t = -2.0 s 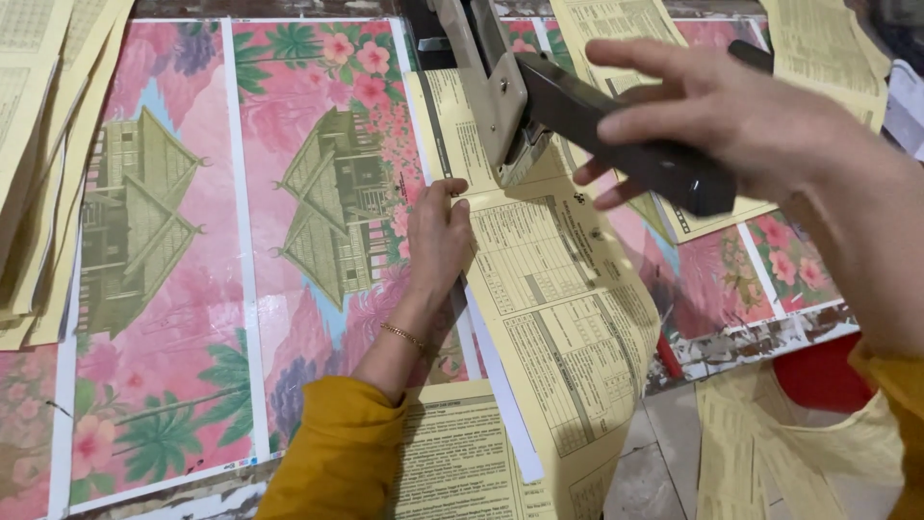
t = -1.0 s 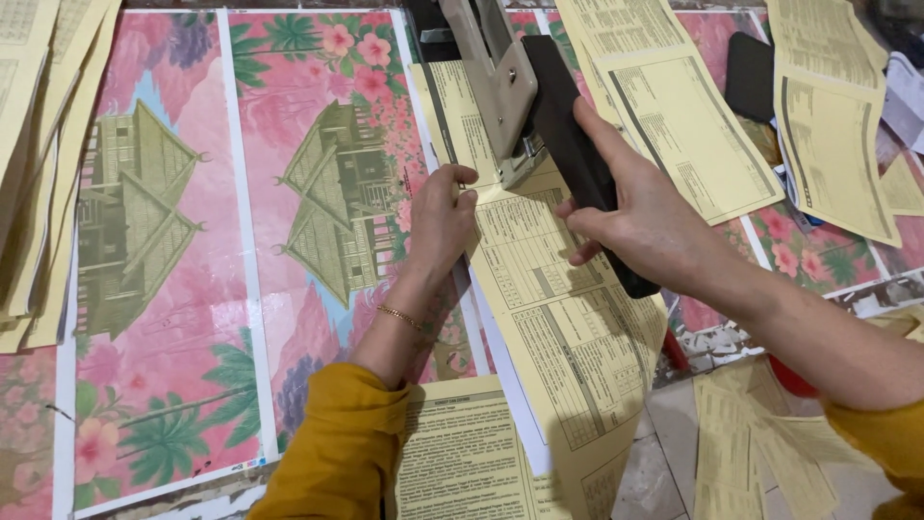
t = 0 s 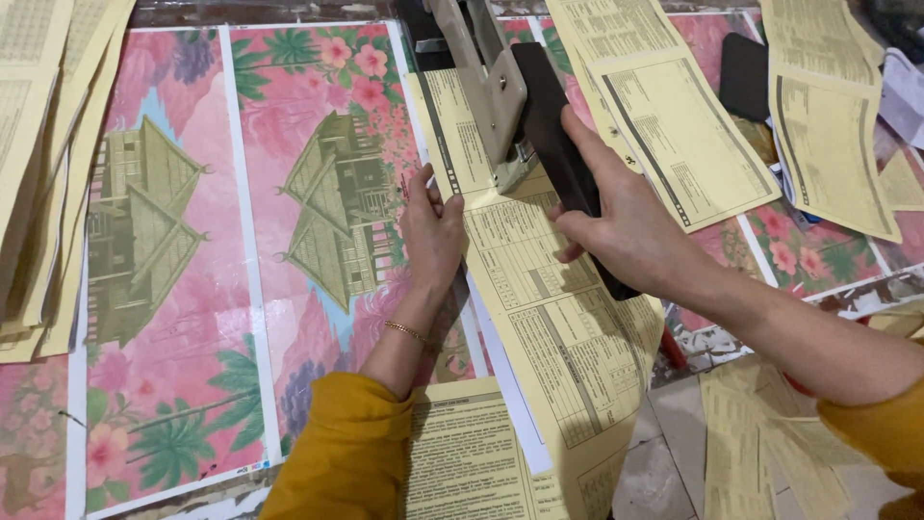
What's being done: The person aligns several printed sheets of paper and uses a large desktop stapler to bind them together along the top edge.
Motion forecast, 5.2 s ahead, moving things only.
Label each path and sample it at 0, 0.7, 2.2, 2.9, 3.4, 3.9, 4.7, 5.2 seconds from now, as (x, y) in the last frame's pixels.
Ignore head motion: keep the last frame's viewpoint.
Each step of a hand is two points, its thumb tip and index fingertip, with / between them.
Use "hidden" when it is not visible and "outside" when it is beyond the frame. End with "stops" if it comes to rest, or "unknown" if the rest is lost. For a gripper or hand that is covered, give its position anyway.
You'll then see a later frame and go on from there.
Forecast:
large desktop stapler with black lever: (523, 104) (524, 107) (508, 93) (522, 104) (525, 104) (526, 104) (524, 102) (513, 88)
yellow form booklet with crest on cover: (541, 282) (540, 284) (501, 282) (500, 285) (503, 280) stops
left hand: (454, 197)/(432, 167) (456, 200)/(435, 168) (452, 217)/(427, 187) (446, 217)/(424, 197) (450, 206)/(426, 184) (448, 207)/(423, 185) (446, 207)/(425, 180) (451, 205)/(424, 168)
right hand: (548, 217)/(562, 108) (553, 220)/(560, 111) (558, 214)/(565, 211) (566, 223)/(555, 112) (573, 220)/(558, 113) (577, 211)/(560, 109) (574, 211)/(558, 113) (540, 230)/(544, 143)

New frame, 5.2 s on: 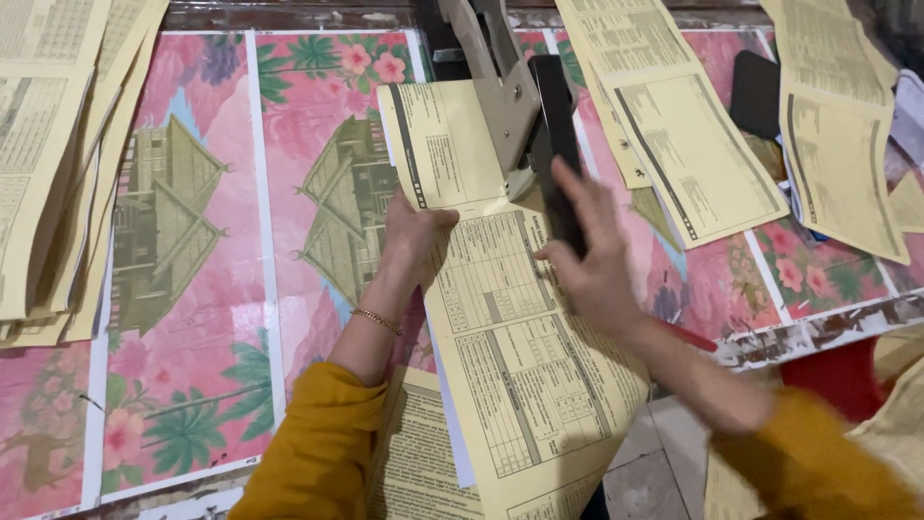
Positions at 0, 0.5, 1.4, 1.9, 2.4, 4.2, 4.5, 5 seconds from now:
large desktop stapler with black lever: (527, 113) (531, 119) (507, 142) stops
yellow form booklet with crest on cover: (505, 289) (517, 295) outside outside outside outside stops
yellow form booklet with white inner pages: (661, 87) (661, 87) (661, 87) (661, 87) (661, 87) (661, 87) (736, 150) (714, 134)
left hand: (463, 217)/(439, 181) (462, 225)/(429, 187) (362, 371)/(320, 308) (265, 417)/(308, 428) outside (115, 322)/(71, 322) (135, 304)/(138, 291) (158, 304)/(161, 302)
right hand: (547, 246)/(554, 163) (595, 172)/(573, 104) (444, 354)/(435, 336) (443, 382)/(441, 380) (481, 338)/(475, 339) (731, 277)/(711, 218) (728, 274)/(691, 224) (757, 207)/(742, 186)

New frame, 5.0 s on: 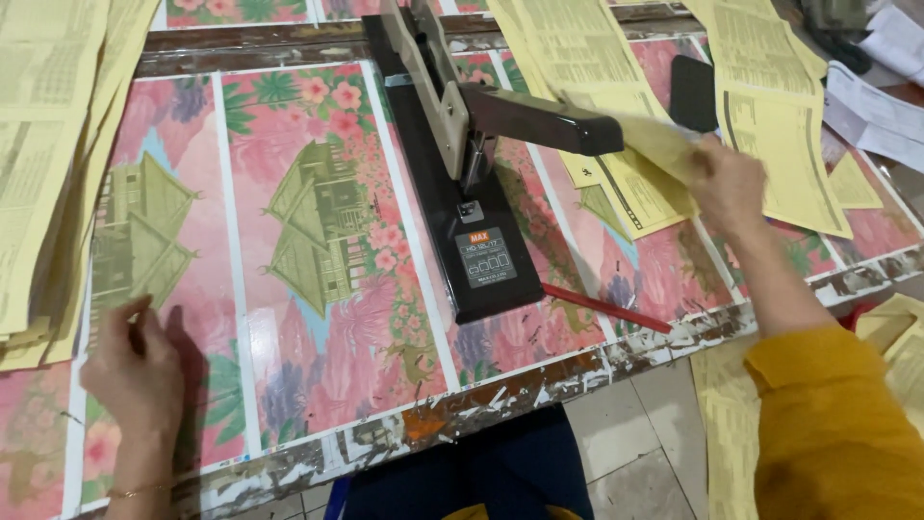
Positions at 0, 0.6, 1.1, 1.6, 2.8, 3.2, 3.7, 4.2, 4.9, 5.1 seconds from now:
yellow form booklet with white inner pages: (606, 87) (340, 116) (213, 242) (242, 211) (240, 208) (237, 208) (230, 208) (307, 281) (294, 334) (303, 305)
left hand: (145, 307)/(148, 305) (180, 277)/(251, 206) (246, 304)/(220, 271) (252, 348)/(231, 333) (291, 378)/(240, 348) (281, 352)/(226, 311) (260, 347)/(222, 318) (261, 342)/(253, 346) (285, 407)/(295, 397) (277, 375)/(302, 367)
right hand: (699, 168)/(684, 151) (461, 213)/(443, 175) (339, 406)/(331, 370) (408, 302)/(427, 262) (395, 311)/(411, 273) (395, 313)/(410, 272) (377, 332)/(372, 291) (391, 303)/(397, 255) (445, 408)/(430, 380) (436, 367)/(417, 353)

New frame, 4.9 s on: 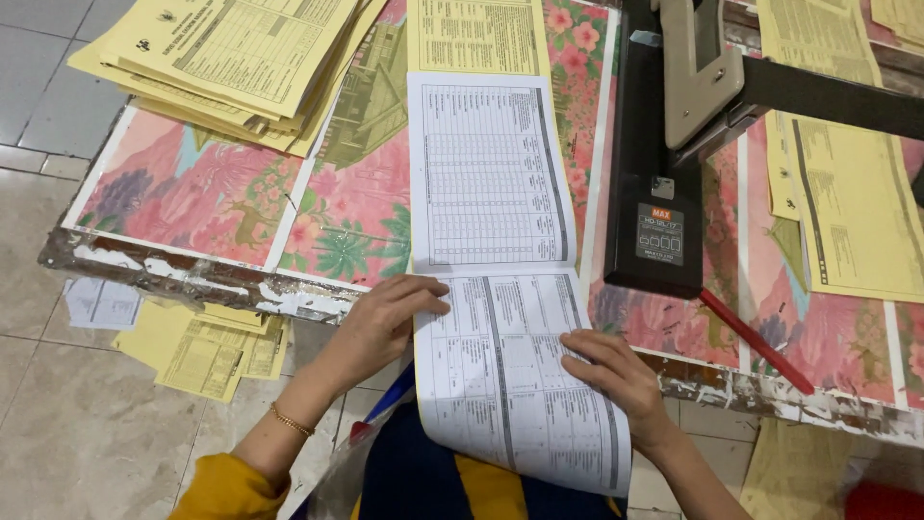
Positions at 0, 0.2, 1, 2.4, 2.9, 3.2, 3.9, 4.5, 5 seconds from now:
yellow form booklet with white inner pages: (498, 260) (501, 238) (497, 186) (492, 176) (487, 212) (477, 220) (477, 218) (478, 213) (477, 193)
left hand: (425, 316)/(443, 313) (420, 285)/(447, 289) (407, 204)/(428, 194) (405, 169)/(393, 133) (389, 383)/(388, 347) (384, 383)/(383, 349) (386, 374)/(380, 338) (389, 377)/(384, 340) (444, 244)/(444, 209)
right hand: (562, 393)/(565, 360) (572, 352)/(561, 330) (556, 319)/(547, 282) (581, 308)/(539, 279) (584, 331)/(577, 300) (542, 367)/(549, 328) (547, 365)/(559, 322) (505, 406)/(515, 349) (507, 401)/(506, 358)

